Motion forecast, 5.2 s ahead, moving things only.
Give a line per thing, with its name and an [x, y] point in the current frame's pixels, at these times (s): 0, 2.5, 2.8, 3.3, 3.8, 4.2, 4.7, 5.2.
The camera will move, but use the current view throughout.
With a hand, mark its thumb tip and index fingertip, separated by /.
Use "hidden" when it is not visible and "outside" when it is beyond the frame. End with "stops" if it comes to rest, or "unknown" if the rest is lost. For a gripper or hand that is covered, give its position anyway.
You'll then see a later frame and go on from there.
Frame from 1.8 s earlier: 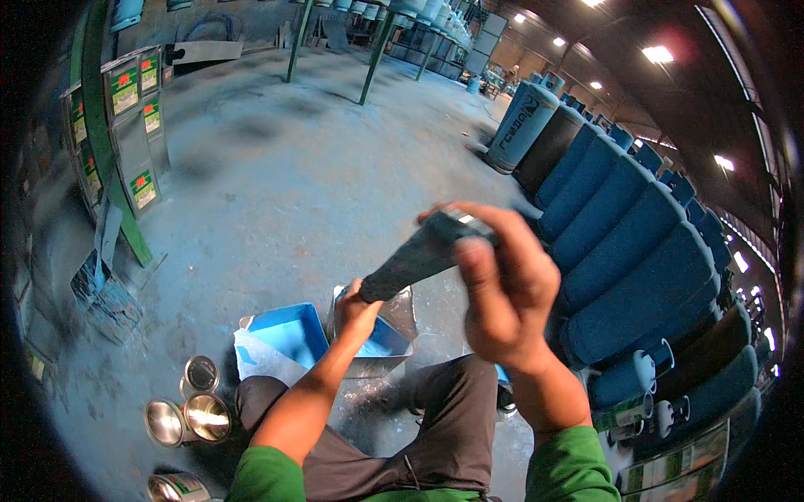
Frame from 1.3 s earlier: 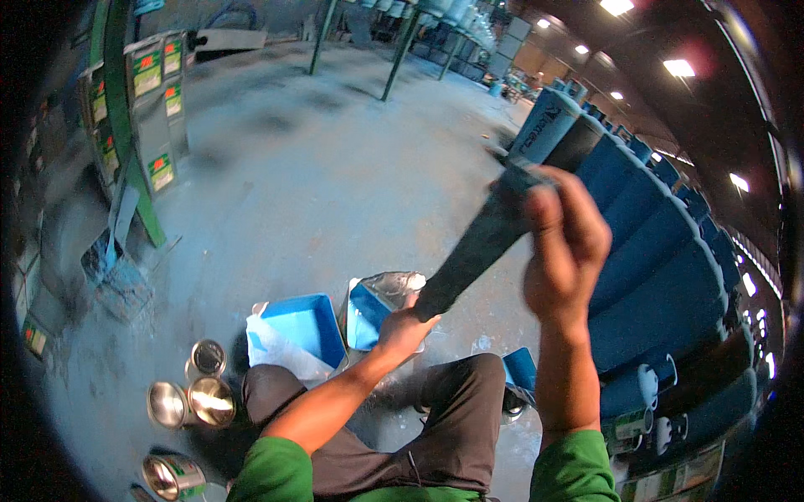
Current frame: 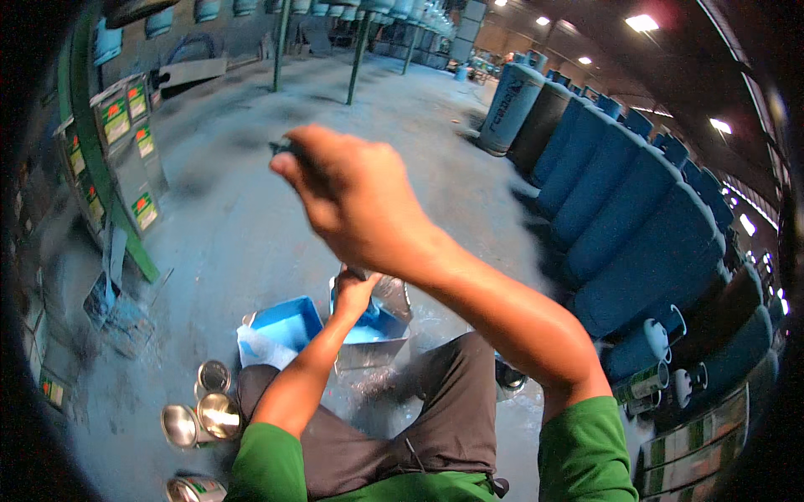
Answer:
long paint-coated stirring stick: [352, 269] [544, 307] [374, 220] [302, 199] [323, 205] [318, 209] [321, 217] [314, 221]
left hand: [380, 271]/[361, 257] [507, 286]/[506, 252] [356, 269]/[336, 250] [326, 274]/[297, 259] [309, 273]/[296, 264] [329, 276]/[307, 270] [315, 272]/[297, 266] [325, 292]/[304, 281]

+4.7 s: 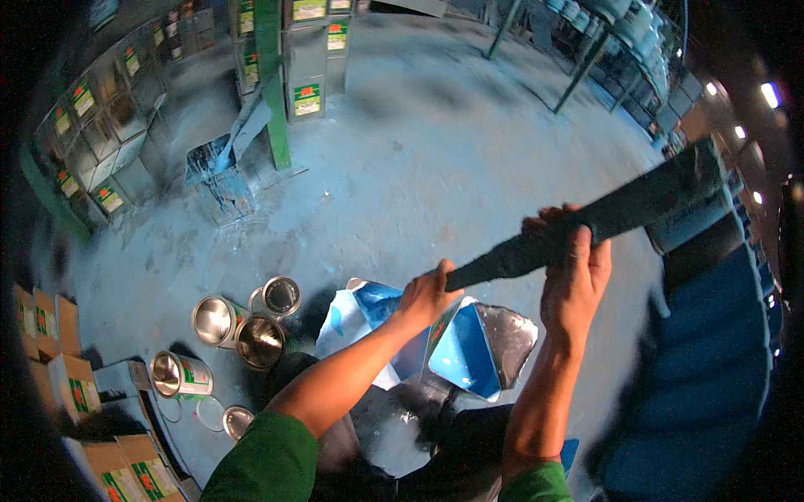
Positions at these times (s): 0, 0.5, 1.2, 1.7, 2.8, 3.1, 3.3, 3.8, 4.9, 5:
long paint-coated stirring stick: [518, 256] [508, 255] [475, 244] [465, 197] [468, 200] [479, 231] [458, 227] [459, 229] [476, 245] [474, 244]
left hand: [461, 291]/[447, 270] [458, 318]/[445, 292] [456, 316]/[447, 281] [441, 279]/[429, 256] [463, 302]/[458, 280] [439, 318]/[433, 287] [438, 284]/[430, 256] [444, 317]/[437, 288] [436, 312]/[425, 283] [441, 303]/[429, 275]
right hand: [577, 227]/[565, 209] [566, 210]/[551, 205] [530, 219]/[529, 198] [502, 235]/[507, 197] [507, 238]/[520, 200] [523, 223]/[529, 196] [507, 233]/[514, 198] [508, 222]/[516, 199] [538, 220]/[527, 226] [538, 228]/[529, 232]

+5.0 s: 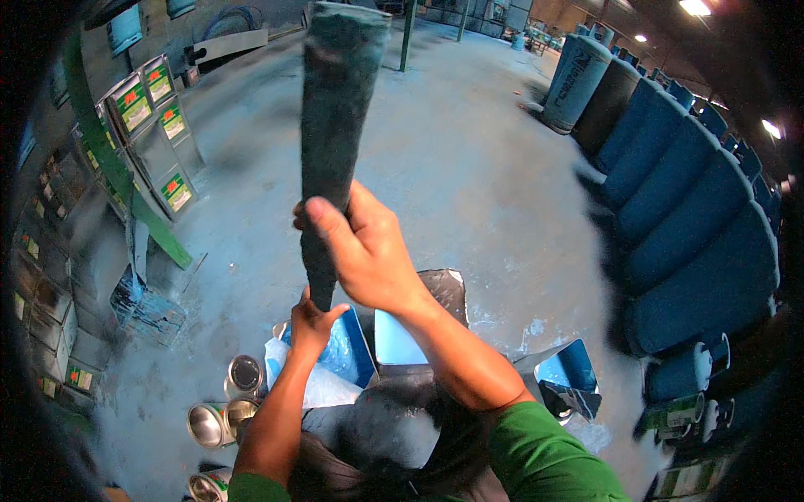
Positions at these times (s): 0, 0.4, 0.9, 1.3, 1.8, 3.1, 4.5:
long paint-coated stirring stick: [318, 245] [343, 237] [344, 229] [357, 237] [338, 213] [346, 237] [375, 236]
left hand: [346, 305]/[324, 288] [373, 308]/[353, 287] [355, 295]/[338, 281] [375, 326]/[359, 306] [355, 296]/[337, 280] [361, 326]/[348, 305] [379, 300]/[367, 290]
right hand: [308, 209]/[316, 214] [336, 185]/[333, 175] [335, 212]/[326, 168] [346, 174]/[340, 144] [313, 228]/[307, 175] [326, 191]/[323, 175] [347, 180]/[340, 159]

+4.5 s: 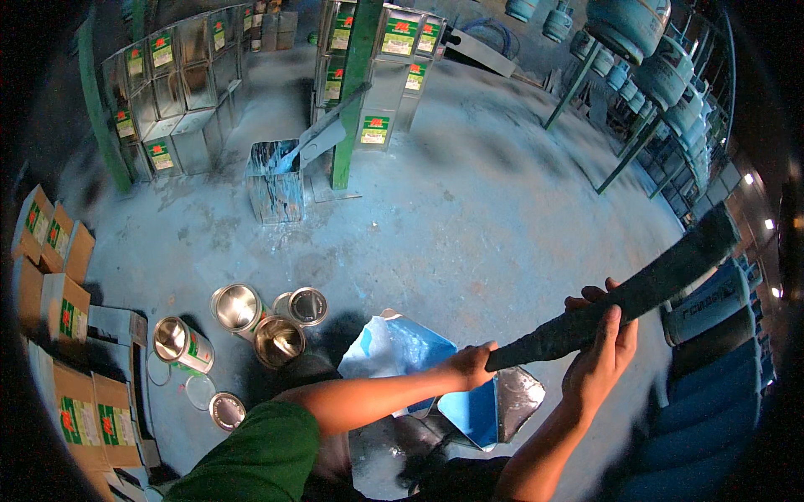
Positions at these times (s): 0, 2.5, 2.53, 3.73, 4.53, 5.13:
long paint-coated stirring stick: [559, 335] [474, 381] [479, 379] [546, 330] [551, 285] [526, 288]
left hand: [495, 369]/[492, 354] outside outside [493, 387]/[485, 356] [482, 376]/[481, 347] [481, 345]/[478, 324]
right hand: [618, 306]/[611, 282] [614, 310]/[603, 301] [614, 310]/[603, 301] [595, 322]/[591, 307] [576, 308]/[580, 292] [545, 325]/[555, 300]

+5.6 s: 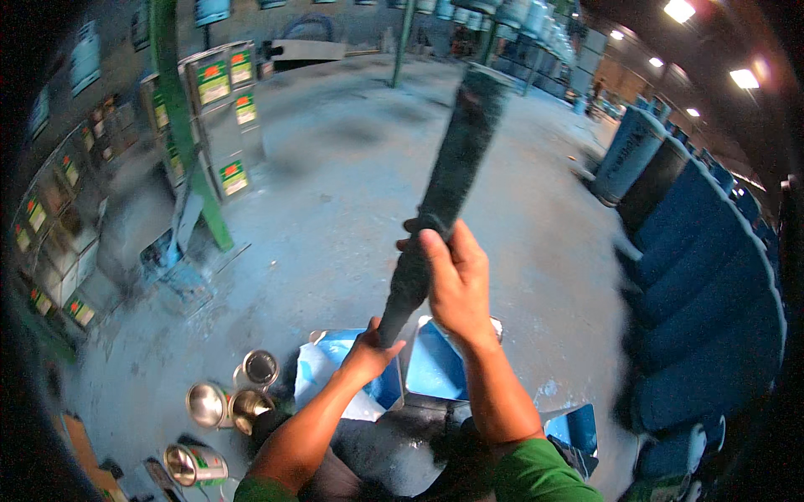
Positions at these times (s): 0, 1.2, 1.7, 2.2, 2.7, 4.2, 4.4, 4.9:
long paint-coated stirring stick: [412, 270] [406, 265] [409, 263] [420, 265] [389, 246] [397, 260] [386, 256] [395, 259]
left hand: [404, 343]/[384, 324] [407, 313]/[390, 300] [390, 332]/[375, 316] [419, 332]/[401, 315] [383, 319]/[370, 304] [384, 331]/[372, 315] [384, 317]/[373, 303] [401, 340]/[388, 321]
right hand: [422, 233]/[418, 224] [401, 255]/[398, 221] [419, 228]/[415, 212] [421, 243]/[414, 217] [400, 249]/[395, 226] [411, 228]/[406, 225] [400, 243]/[397, 229] [407, 228]/[397, 222]

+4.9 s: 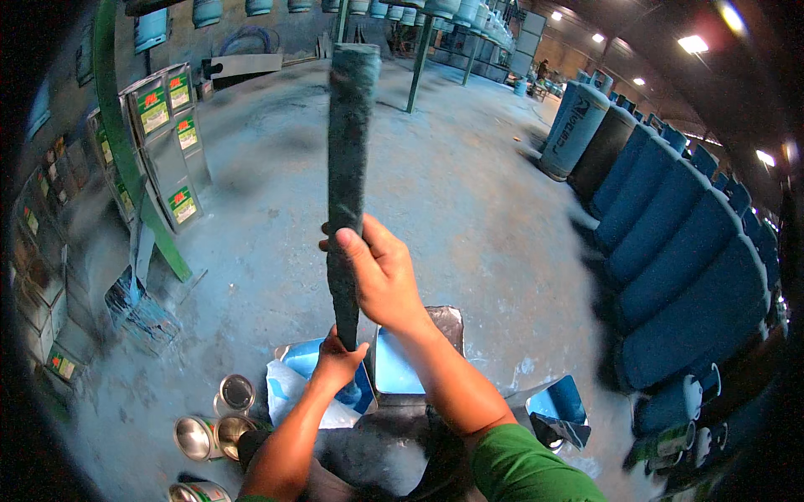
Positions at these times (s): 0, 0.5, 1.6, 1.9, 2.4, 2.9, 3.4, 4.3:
long paint-coated stirring stick: [342, 266] [306, 267] [335, 269] [341, 264] [334, 268] [307, 262] [343, 266] [354, 261]
left hand: [365, 345]/[348, 328] [338, 312]/[330, 298] [365, 337]/[344, 319] [343, 330]/[330, 320] [365, 333]/[346, 314] [337, 315]/[326, 303] [352, 342]/[342, 328] [361, 337]/[338, 323]
right hand: [341, 235]/[333, 231] [304, 288]/[300, 250] [329, 239]/[323, 230] [343, 234]/[336, 232] [332, 238]/[325, 231] [304, 274]/[301, 244] [342, 225]/[336, 226] [356, 219]/[353, 214]

